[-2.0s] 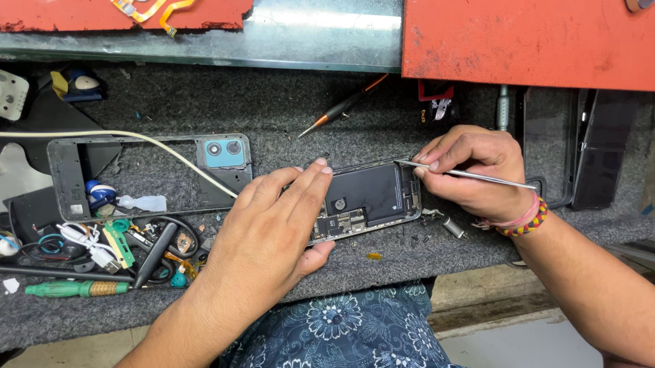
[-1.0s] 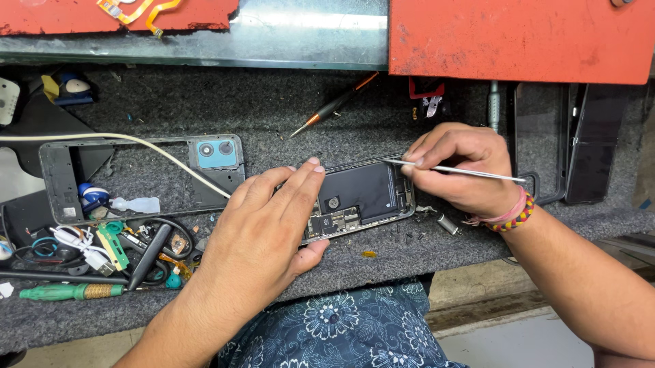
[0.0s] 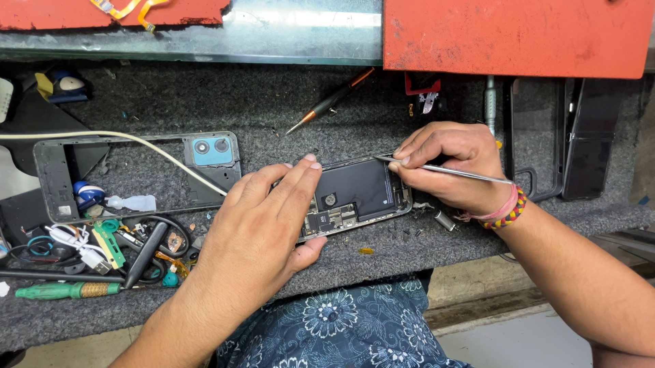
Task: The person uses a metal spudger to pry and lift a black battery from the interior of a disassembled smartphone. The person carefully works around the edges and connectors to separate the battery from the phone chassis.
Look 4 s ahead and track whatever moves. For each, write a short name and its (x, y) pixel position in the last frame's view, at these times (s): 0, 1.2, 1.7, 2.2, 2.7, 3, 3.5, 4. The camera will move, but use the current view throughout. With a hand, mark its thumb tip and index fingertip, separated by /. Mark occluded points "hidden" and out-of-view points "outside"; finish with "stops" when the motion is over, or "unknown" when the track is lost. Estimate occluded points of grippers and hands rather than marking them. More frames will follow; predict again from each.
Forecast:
thin metal spudger tool: (444, 171) (445, 174) (415, 195) (422, 188) (487, 157) (467, 165) (452, 156) (449, 166)
right hand: (400, 170)/(412, 170) (397, 171)/(410, 169) (382, 172)/(383, 153) (390, 158)/(392, 145) (448, 129)/(428, 153) (414, 171)/(423, 161) (412, 167)/(425, 162) (407, 170)/(425, 171)

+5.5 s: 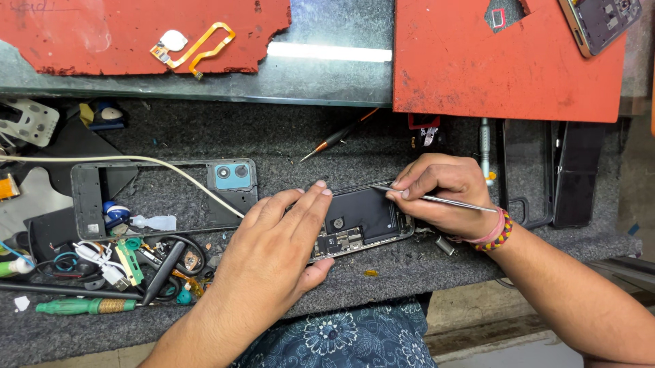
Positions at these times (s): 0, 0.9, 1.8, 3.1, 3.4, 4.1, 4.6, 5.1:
thin metal spudger tool: (435, 199) (436, 196) (431, 202) (425, 195) (425, 190) (466, 181) (389, 219) (413, 217)
right hand: (394, 199)/(410, 199) (396, 198)/(411, 198) (387, 201)/(399, 200) (380, 199)/(392, 198) (379, 196)/(392, 197) (409, 178)/(413, 175) (366, 197)/(363, 185) (382, 189)/(389, 183)

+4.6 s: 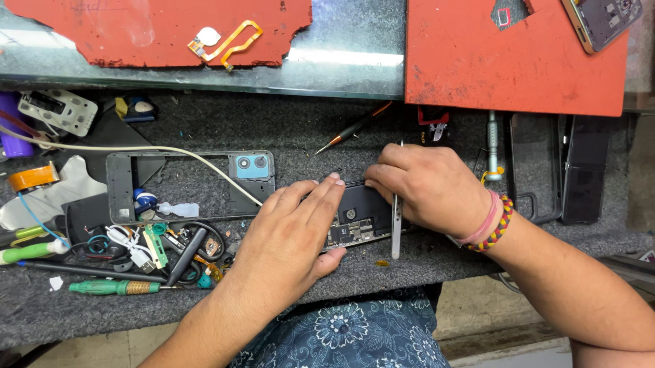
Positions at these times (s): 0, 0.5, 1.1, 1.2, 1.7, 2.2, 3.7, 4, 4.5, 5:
thin metal spudger tool: (396, 210) (419, 208) (456, 189) (451, 190) (448, 190) (450, 187) (444, 194) (447, 187) (417, 201) (435, 199)
right hand: (373, 189)/(370, 177) (389, 181)/(396, 176) (420, 189)/(436, 189) (415, 189)/(433, 192) (410, 189)/(428, 190) (409, 187)/(428, 189) (406, 192)/(420, 191) (410, 188)/(422, 188) (387, 185)/(387, 171) (397, 164)/(400, 165)

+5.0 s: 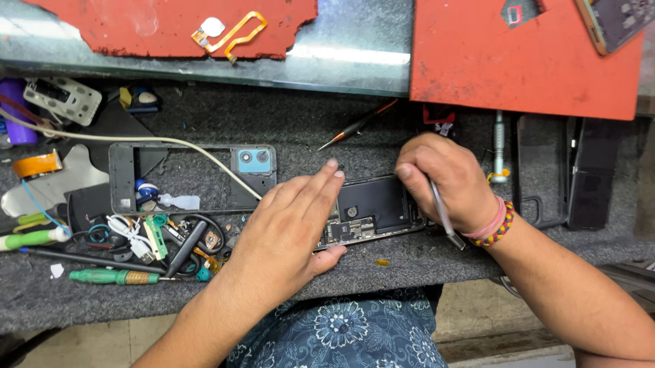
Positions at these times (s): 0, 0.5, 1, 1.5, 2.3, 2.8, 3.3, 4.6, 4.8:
thin metal spudger tool: (438, 201) (441, 201) (439, 195) (432, 195) (407, 196) (381, 201) (381, 199) (375, 203) (390, 194)
left hand: (339, 254)/(337, 174) (332, 258)/(328, 170) (328, 255)/(309, 166) (327, 255)/(310, 165) (323, 254)/(310, 175) (319, 254)/(306, 173) stops
right hand: (401, 164)/(404, 166) (405, 196)/(423, 195) (402, 190)/(419, 192) (397, 192)/(411, 192) (369, 194)/(386, 195) (346, 201)/(358, 200) (346, 198)/(354, 198) (341, 202)/(350, 200) (348, 196)/(358, 196)

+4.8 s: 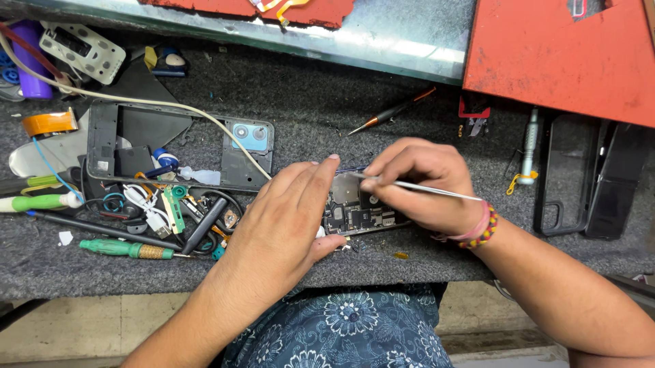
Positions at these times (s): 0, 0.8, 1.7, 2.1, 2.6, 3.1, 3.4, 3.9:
thin metal spudger tool: (418, 187) (411, 193) (406, 195) (400, 197) (405, 197) (409, 197) (404, 196) (421, 186)

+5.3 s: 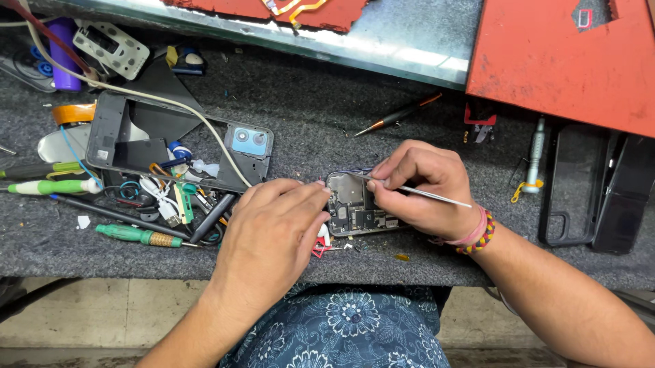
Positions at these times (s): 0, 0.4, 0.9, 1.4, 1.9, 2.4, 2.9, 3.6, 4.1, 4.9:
thin metal spudger tool: (409, 190) (404, 194) (393, 191) (405, 192) (401, 191) (397, 192) (398, 195) (403, 196) (396, 197) (422, 185)
left hand: (322, 220)/(324, 193) (313, 224)/(324, 199) (311, 225)/(324, 199) (311, 225)/(323, 199) (310, 225)/(324, 197) (311, 224)/(325, 198) (312, 223)/(325, 197) (311, 225)/(325, 199) (310, 226)/(324, 200) (329, 203)/(326, 184)
right hand: (373, 188)/(395, 191) (367, 191)/(388, 192) (365, 191)/(376, 191) (367, 188)/(385, 190) (363, 189)/(377, 188) (364, 191)/(372, 190) (363, 191)/(372, 189) (362, 190)/(376, 189) (356, 191)/(367, 188) (370, 181)/(386, 181)

